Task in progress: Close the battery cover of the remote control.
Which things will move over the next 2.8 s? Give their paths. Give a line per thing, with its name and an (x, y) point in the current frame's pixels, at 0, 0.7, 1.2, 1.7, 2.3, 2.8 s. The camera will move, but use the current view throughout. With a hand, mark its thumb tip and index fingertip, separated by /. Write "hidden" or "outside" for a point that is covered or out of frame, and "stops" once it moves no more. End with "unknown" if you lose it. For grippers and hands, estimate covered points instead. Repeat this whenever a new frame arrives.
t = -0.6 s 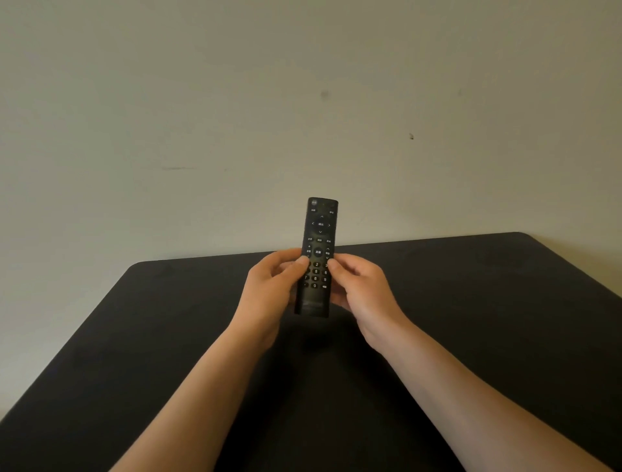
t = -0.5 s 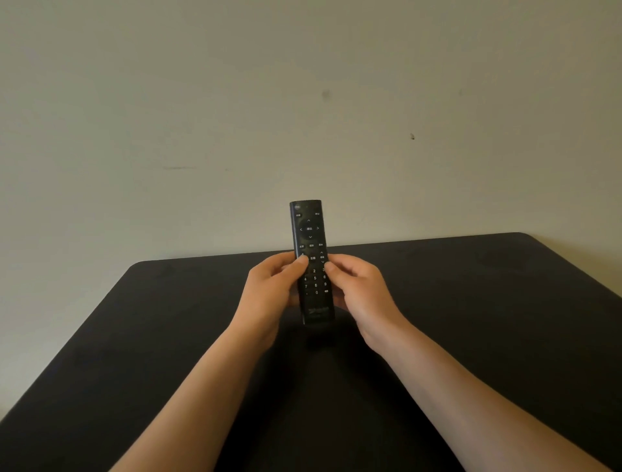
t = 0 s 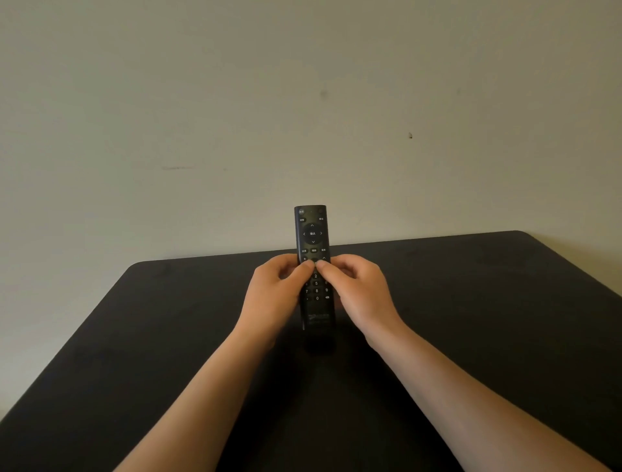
black remote control: (315, 267) (316, 268) (322, 277) (321, 294) (322, 301) (324, 305)
left hand: (308, 260)/(317, 263) (310, 259)/(311, 250) (314, 275)/(314, 259) (315, 290)/(316, 284) (316, 294)/(317, 297) (318, 296)/(314, 299)
right hand: (319, 260)/(316, 267) (322, 258)/(319, 258) (326, 268)/(323, 264) (323, 284)/(328, 285) (324, 288)/(333, 300) (323, 290)/(333, 301)

